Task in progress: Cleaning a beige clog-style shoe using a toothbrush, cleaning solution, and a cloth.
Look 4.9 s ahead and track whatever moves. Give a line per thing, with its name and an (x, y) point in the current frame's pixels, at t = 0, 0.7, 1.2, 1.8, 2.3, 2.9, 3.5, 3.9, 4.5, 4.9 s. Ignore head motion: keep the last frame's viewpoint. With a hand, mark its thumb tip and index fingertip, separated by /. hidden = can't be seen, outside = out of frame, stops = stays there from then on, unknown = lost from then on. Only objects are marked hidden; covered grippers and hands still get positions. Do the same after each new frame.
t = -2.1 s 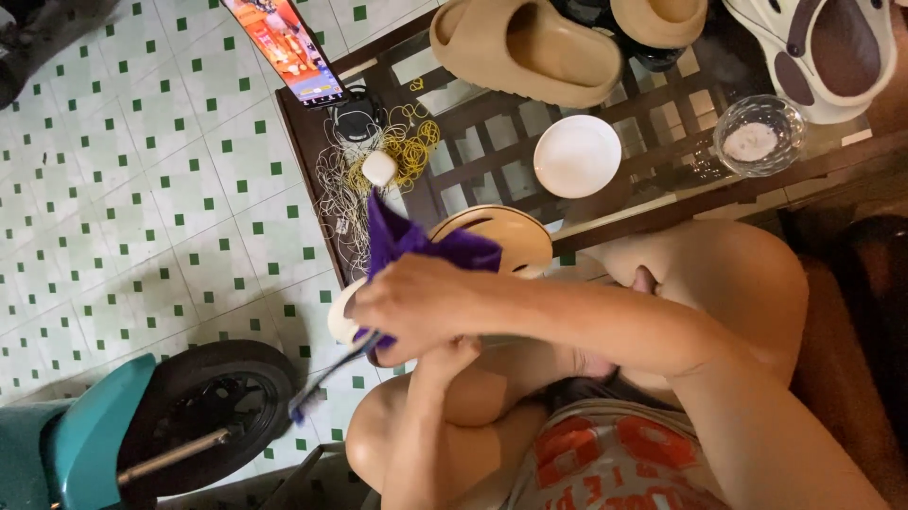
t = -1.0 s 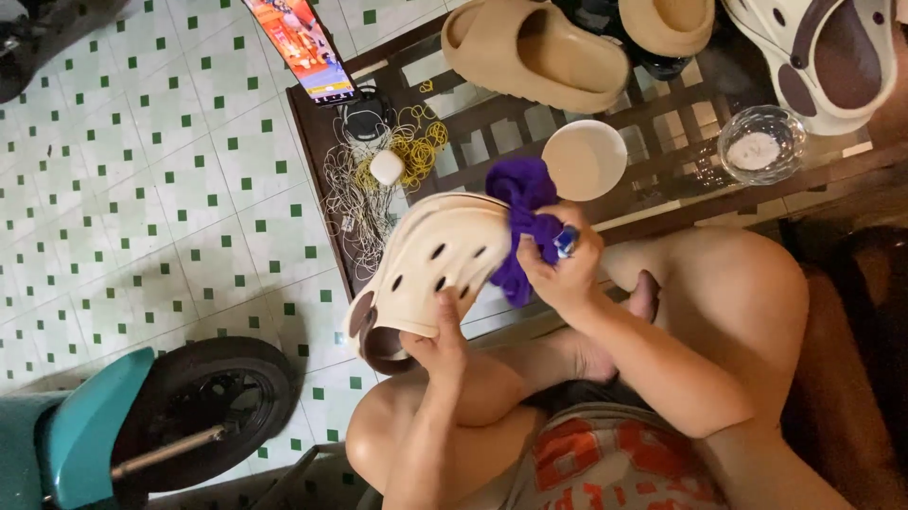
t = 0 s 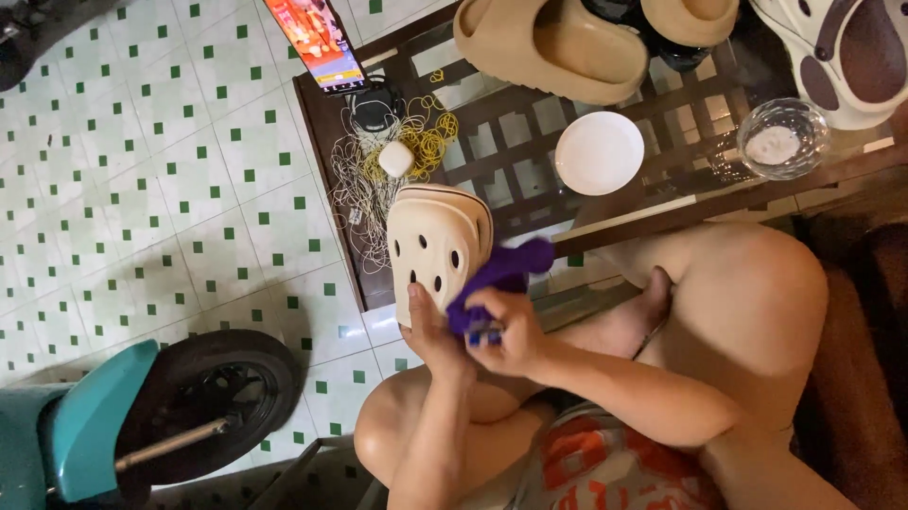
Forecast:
beige clog with brown strap: (437, 255) (435, 250) (446, 255) (438, 255) (451, 259) (455, 255) (461, 250) (437, 273) (439, 255) (434, 281)
purple cloth: (497, 278) (489, 239) (504, 287) (498, 255) (518, 284) (515, 287) (519, 252) (502, 210) (482, 289) (524, 260)
toothbrush with blue bristles: (484, 331) (451, 313) (497, 333) (481, 299) (560, 336) (496, 336) (480, 334) (427, 246) (432, 310) (498, 165)
left hand: (407, 269)/(406, 278) (412, 273)/(411, 299) (401, 268)/(426, 265) (402, 267)/(438, 256) (407, 268)/(441, 256) (409, 270)/(440, 254) (423, 261)/(431, 273) (436, 274)/(422, 281) (449, 303)/(445, 281) (506, 293)/(484, 286)
right hand: (463, 328)/(463, 306) (454, 299)/(452, 276) (491, 338)/(483, 329) (465, 306)/(469, 290) (501, 293)/(505, 280) (487, 343)/(484, 333) (485, 299)/(487, 261) (451, 235)/(455, 200) (437, 300)/(453, 275) (497, 164)/(517, 161)

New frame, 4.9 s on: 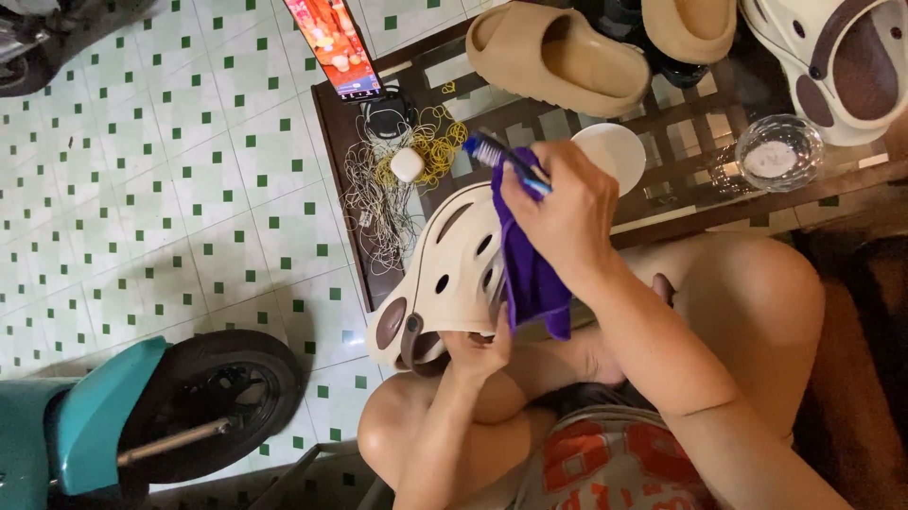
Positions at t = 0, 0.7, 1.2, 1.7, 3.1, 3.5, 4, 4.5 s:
beige clog with brown strap: (443, 276) (445, 272) (449, 281) (448, 293) (438, 257) (420, 258) (468, 221) (487, 211)
purple cloth: (531, 255) (478, 262) (465, 324) (545, 262) (501, 148) (487, 121) stops
toothbrush with blue bristles: (508, 164) (445, 291) (447, 362) (515, 192) (507, 163) (509, 138) (563, 187) (553, 174)
left hand: (512, 290)/(491, 282) (495, 286)/(475, 278) (466, 276)/(451, 268) (476, 292)/(455, 281) (451, 266)/(430, 258) (435, 265)/(411, 261) (466, 237)/(442, 235) (463, 242)/(467, 209)
right hand: (507, 163)/(526, 161) (462, 282)/(465, 257) (458, 331)/(457, 308) (516, 193)/(533, 175) (514, 190)/(515, 172) (492, 158)/(492, 154) (568, 178)/(560, 191) (571, 182)/(562, 171)

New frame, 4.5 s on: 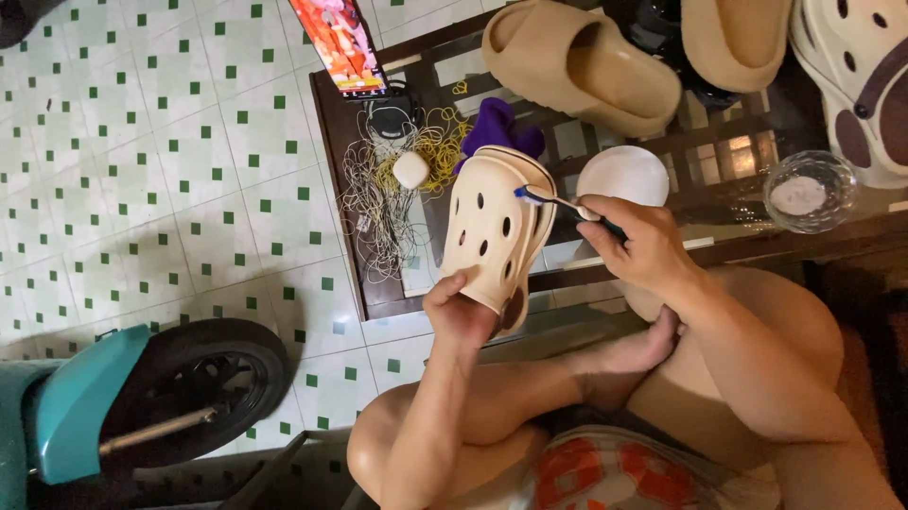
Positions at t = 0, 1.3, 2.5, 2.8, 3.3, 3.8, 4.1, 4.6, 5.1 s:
beige clog with brown strap: (495, 237) (481, 245) (479, 253) (476, 250) (477, 254) (464, 259) (458, 264) stops
toothbrush with blue bristles: (570, 208) (515, 285) (519, 284) (518, 280) (536, 242) (561, 206) (535, 236) (564, 191) (533, 239)
left hand: (468, 271)/(473, 231) (511, 291)/(490, 254) (514, 299)/(492, 262) (515, 294)/(488, 251) (515, 298)/(486, 254) (521, 297)/(505, 264) (512, 305)/(505, 285) (513, 306)/(514, 302) (494, 288)/(492, 291)
right hand: (590, 220)/(580, 205) (555, 274)/(545, 276) (557, 274)/(553, 279) (560, 268)/(560, 273) (572, 252)/(576, 257) (588, 230)/(586, 231) (576, 244)/(574, 251) (578, 223)/(583, 221) (572, 247)/(573, 249)

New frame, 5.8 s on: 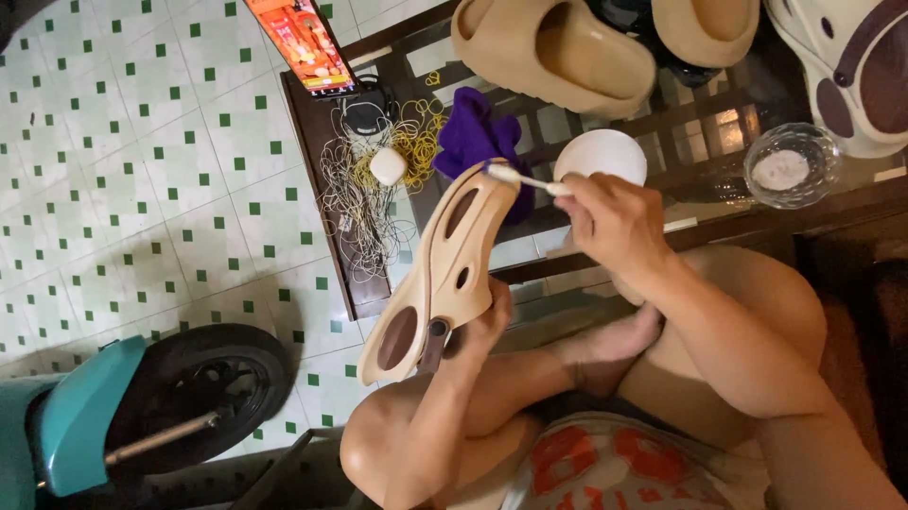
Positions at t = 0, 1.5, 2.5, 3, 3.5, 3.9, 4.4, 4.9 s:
beige clog with brown strap: (443, 269) (439, 269) (431, 263) (430, 264) (421, 264) (425, 260) (451, 249) (448, 250)
toothbrush with blue bristles: (536, 183) (510, 222) (494, 251) (488, 279) (512, 189) (517, 187) (483, 281) (510, 214)
left hand: (467, 283)/(465, 278) (473, 283)/(463, 279) (470, 284)/(474, 284) (447, 290)/(466, 285) (449, 290)/(455, 286) (483, 286)/(452, 255) (433, 278)/(437, 241) (407, 273)/(431, 232)
right hand: (558, 202)/(558, 208) (545, 224)/(549, 234) (535, 244)/(537, 246) (519, 262)/(520, 259) (534, 213)/(539, 216) (539, 211)/(543, 205) (526, 259)/(525, 265) (540, 229)/(541, 221)

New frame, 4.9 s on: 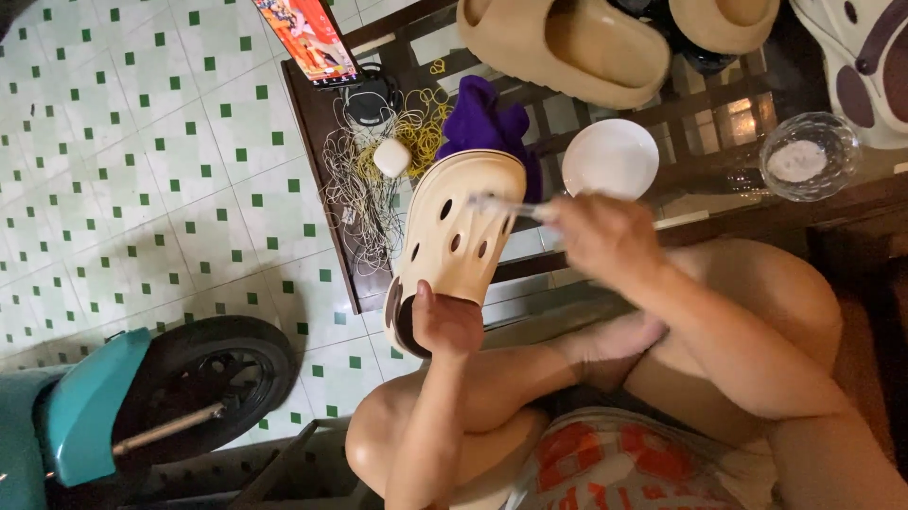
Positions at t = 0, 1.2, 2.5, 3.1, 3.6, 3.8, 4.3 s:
toothbrush with blue bristles: (518, 208) (530, 179) (485, 287) (535, 180) (500, 272) (519, 212) (535, 191)
left hand: (413, 268)/(437, 226) (423, 267)/(441, 236) (406, 269)/(424, 234) (406, 273)/(423, 239) stops
right hand: (548, 224)/(549, 216) (554, 205)/(559, 193) (524, 268)/(529, 264) (556, 210)/(560, 199) (532, 250)/(538, 241) (549, 216)/(552, 208) (559, 193)/(563, 189)

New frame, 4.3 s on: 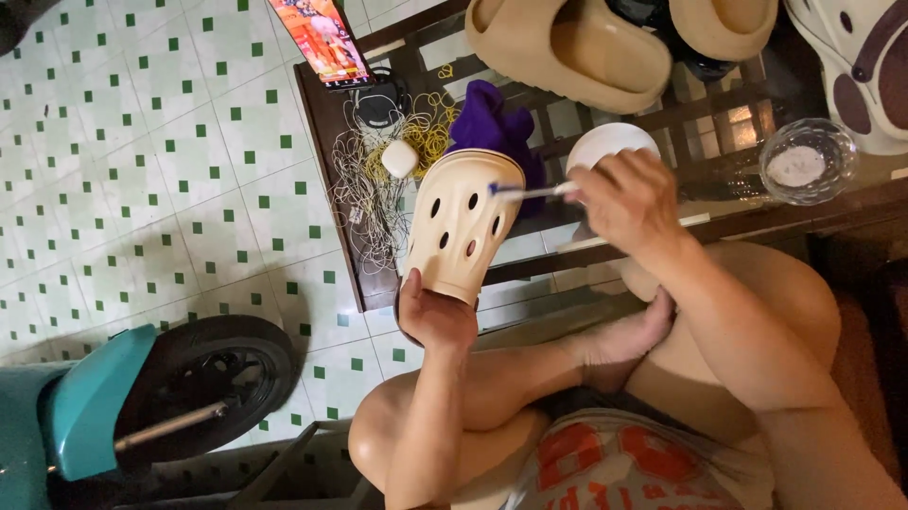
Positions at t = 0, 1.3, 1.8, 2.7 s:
beige clog with brown strap: (458, 238) (455, 253) (485, 202) (486, 204)
left hand: (409, 268)/(426, 243) (423, 251)/(423, 243) (453, 240)/(454, 229) (375, 67)/(314, 56)
right hand: (562, 193)/(566, 189) (523, 222)/(528, 197) (541, 215)/(544, 188) (568, 196)/(567, 172)

